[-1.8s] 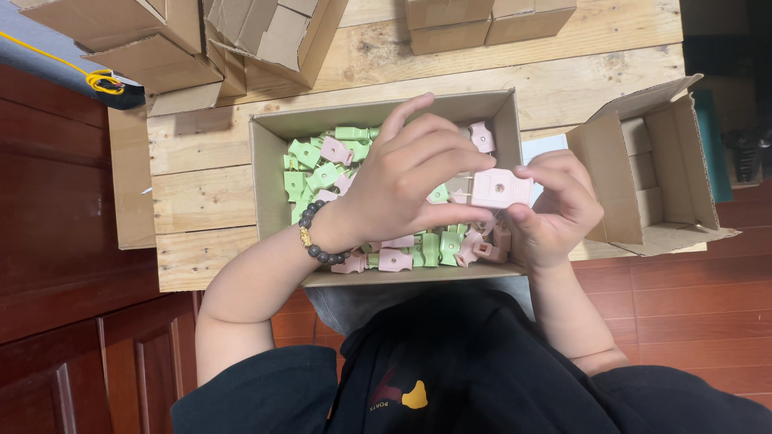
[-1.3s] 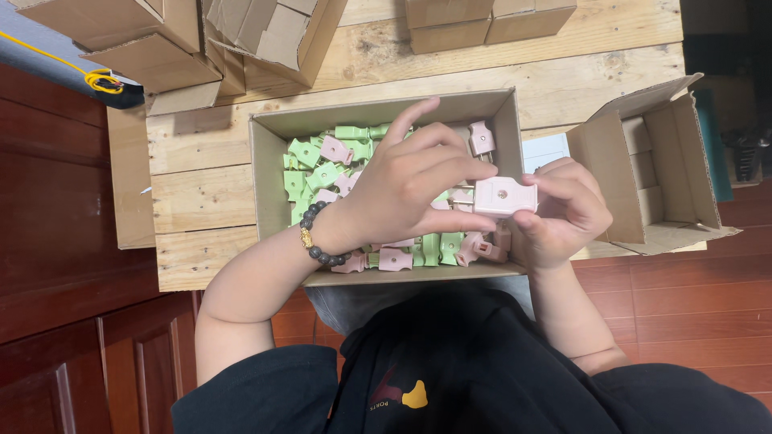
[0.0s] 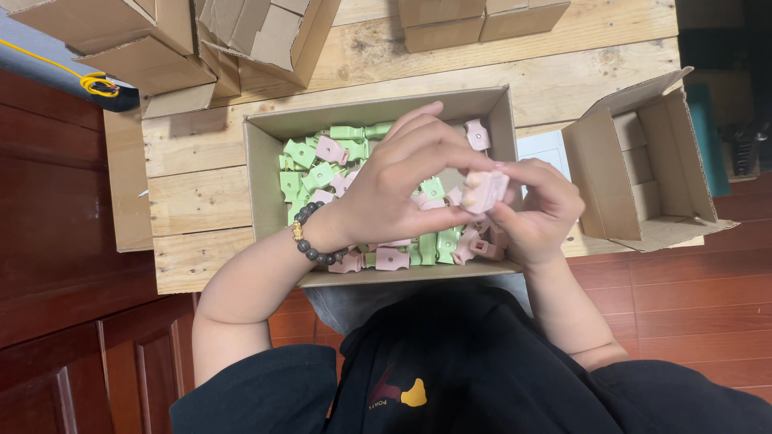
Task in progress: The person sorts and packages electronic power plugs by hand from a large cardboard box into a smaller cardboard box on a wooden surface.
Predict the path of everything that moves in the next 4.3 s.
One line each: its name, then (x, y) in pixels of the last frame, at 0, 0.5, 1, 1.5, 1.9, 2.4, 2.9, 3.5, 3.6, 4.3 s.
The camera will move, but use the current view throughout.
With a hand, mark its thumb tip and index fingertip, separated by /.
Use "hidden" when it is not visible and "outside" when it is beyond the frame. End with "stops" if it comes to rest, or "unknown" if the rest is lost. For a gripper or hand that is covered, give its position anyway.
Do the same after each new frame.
pink power plug: (485, 192) (485, 189) (496, 187) (500, 207) (468, 180) (486, 196) (504, 169) hidden hidden hidden
left hand: (486, 214)/(488, 165) (487, 210)/(494, 164) (469, 189)/(491, 175) (486, 208)/(493, 187) (495, 212)/(486, 156) (489, 223)/(496, 150) (515, 204)/(525, 146) (555, 150)/(560, 144) (559, 143)/(558, 143) (550, 147)/(565, 148)
right hand: (485, 199)/(498, 168) (481, 190)/(497, 163) (508, 199)/(523, 174) (490, 209)/(488, 180) (466, 193)/(490, 196) (496, 210)/(512, 175) (544, 201)/(541, 190) (531, 226)/(537, 206) (530, 223)/(535, 204) (546, 227)/(533, 212)

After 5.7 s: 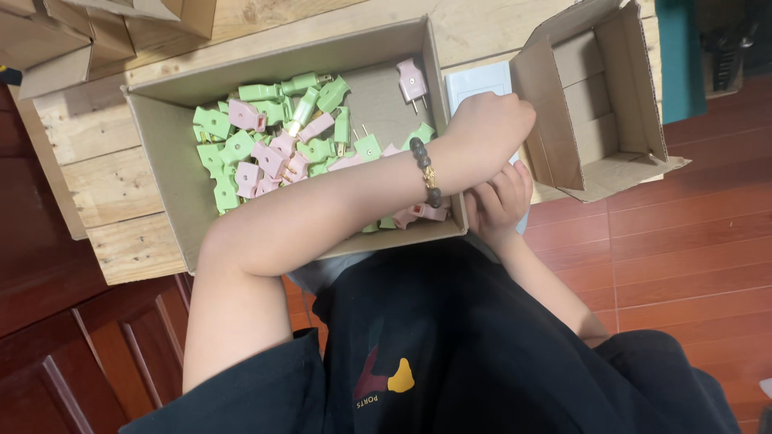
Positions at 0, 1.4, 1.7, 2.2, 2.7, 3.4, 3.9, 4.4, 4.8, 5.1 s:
pink power plug: hidden outside (630, 56) (620, 65) (587, 82) (545, 83) (544, 74) (551, 80) (533, 86) (533, 86)
pink power plug: (411, 81) (411, 81) (411, 81) (411, 81) (411, 81) (411, 81) (411, 81) (411, 81) (415, 76) (416, 96)
small open cardboard box: (591, 99) (591, 99) (593, 107) (596, 112) (594, 113) (600, 112) (598, 111) (598, 115) (583, 115) (583, 115)
left hand: (504, 130)/(502, 139) (578, 201)/(599, 128) (542, 193)/(545, 143) (529, 152)/(527, 133) (517, 160)/(535, 101) (518, 159)/(547, 92) (518, 158)/(544, 94) (523, 151)/(554, 92) (408, 123)/(410, 119) (385, 97)/(394, 99)
right hand: (472, 181)/(471, 184) outside (645, 66)/(669, 50) (621, 79)/(648, 62) (600, 96)/(613, 76) (564, 110)/(560, 94) (557, 99)/(568, 97) (575, 92)/(569, 85) (587, 198)/(578, 184) (471, 267)/(466, 258)

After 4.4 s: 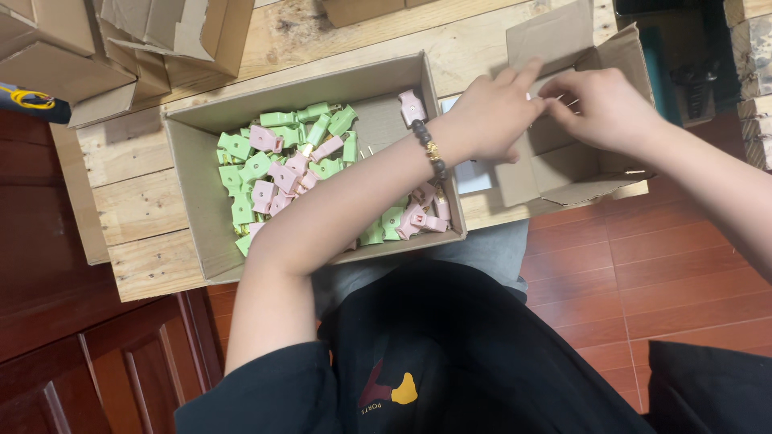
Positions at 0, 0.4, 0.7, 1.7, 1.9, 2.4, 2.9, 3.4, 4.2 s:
pink power plug: (532, 99) (516, 105) stops
pink power plug: (411, 108) (410, 101) (411, 121) (384, 162) (381, 158) (373, 180) (388, 164) stops
left hand: (510, 158)/(533, 105) (405, 134)/(407, 130) (385, 115)/(393, 117) (332, 169)/(339, 138) (332, 181)/(330, 145) (338, 174)/(347, 153) (340, 186)/(335, 159) (334, 182)/(331, 154) (333, 182)/(333, 150)
right hand: (551, 105)/(547, 101) (561, 179)/(552, 168) (462, 244)/(457, 238) (390, 180)/(403, 150) (396, 169)/(402, 134) (369, 202)/(369, 173) (398, 174)/(401, 145) stops

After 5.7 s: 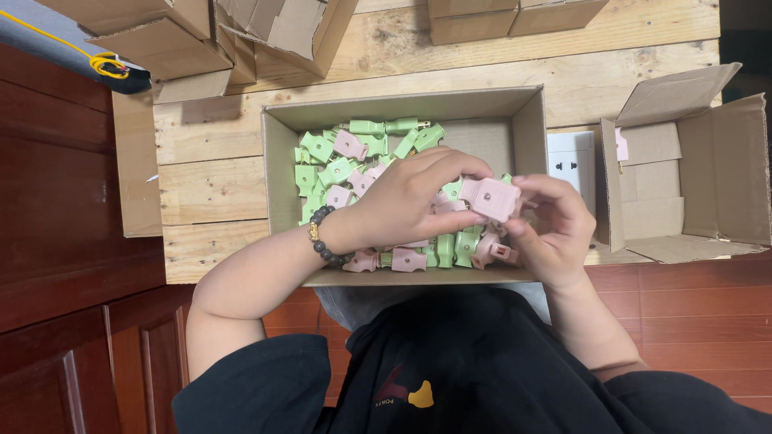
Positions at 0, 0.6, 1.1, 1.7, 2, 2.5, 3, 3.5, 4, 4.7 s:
pink power plug: (490, 198) (490, 199) (490, 201) (487, 209) (486, 212) (475, 215) (488, 218) (496, 210) (502, 213) (497, 216)
left hand: (482, 217)/(489, 177) (480, 214)/(495, 175) (483, 217)/(497, 178) (483, 222)/(498, 186) (484, 224)/(499, 190) (491, 240)/(492, 194) (492, 237)/(491, 193) (489, 229)/(498, 187) (487, 230)/(500, 189) (483, 222)/(501, 192)
right hand: (508, 220)/(520, 179) (494, 222)/(514, 177) (495, 224)/(514, 177) (495, 233)/(514, 187) (496, 230)/(513, 186) (486, 218)/(499, 183) (497, 229)/(505, 191) (504, 225)/(518, 190) (510, 227)/(526, 195) (497, 232)/(512, 204)

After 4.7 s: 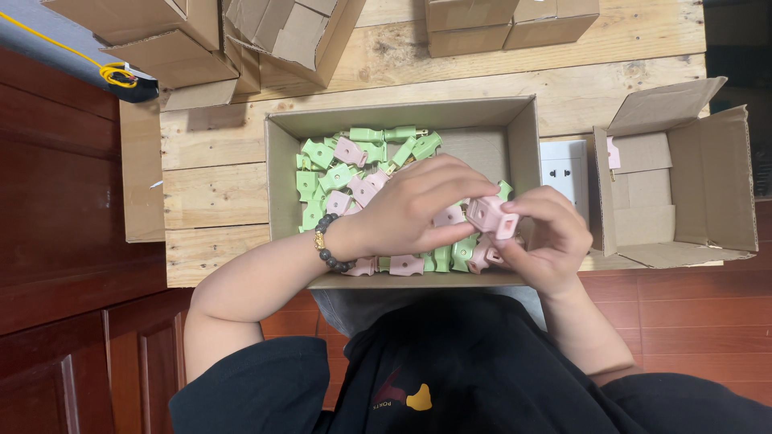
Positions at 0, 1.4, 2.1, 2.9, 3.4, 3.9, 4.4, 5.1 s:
pink power plug: (491, 217) (473, 204) (464, 209) (513, 211) hidden hidden hidden hidden
left hand: (478, 222)/(495, 193) (481, 224)/(489, 175) (484, 238)/(479, 190) (491, 210)/(502, 202) (572, 149)/(588, 153) (568, 161)/(585, 164) (565, 156)/(575, 162) (573, 173)/(579, 190)
right hand: (491, 233)/(506, 206) (484, 223)/(508, 173) (480, 221)/(487, 190) (526, 249)/(552, 217) (549, 253)/(542, 232) (555, 242)/(544, 229) stops

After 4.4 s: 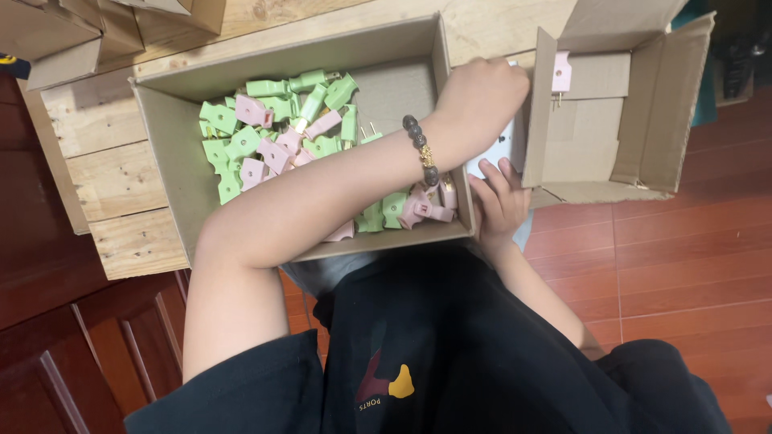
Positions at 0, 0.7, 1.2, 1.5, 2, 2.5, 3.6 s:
left hand: (490, 94)/(502, 100) (486, 117)/(495, 135) (499, 125)/(511, 127) (502, 122)/(506, 136) (503, 132)/(506, 131) (508, 149)/(506, 137) (410, 240)/(419, 228)
right hand: (480, 198)/(471, 179) (479, 201)/(469, 179) (477, 196)/(474, 179) (473, 183)/(473, 180) (469, 185)/(475, 183) (468, 199)/(473, 183) (591, 83)/(606, 71)

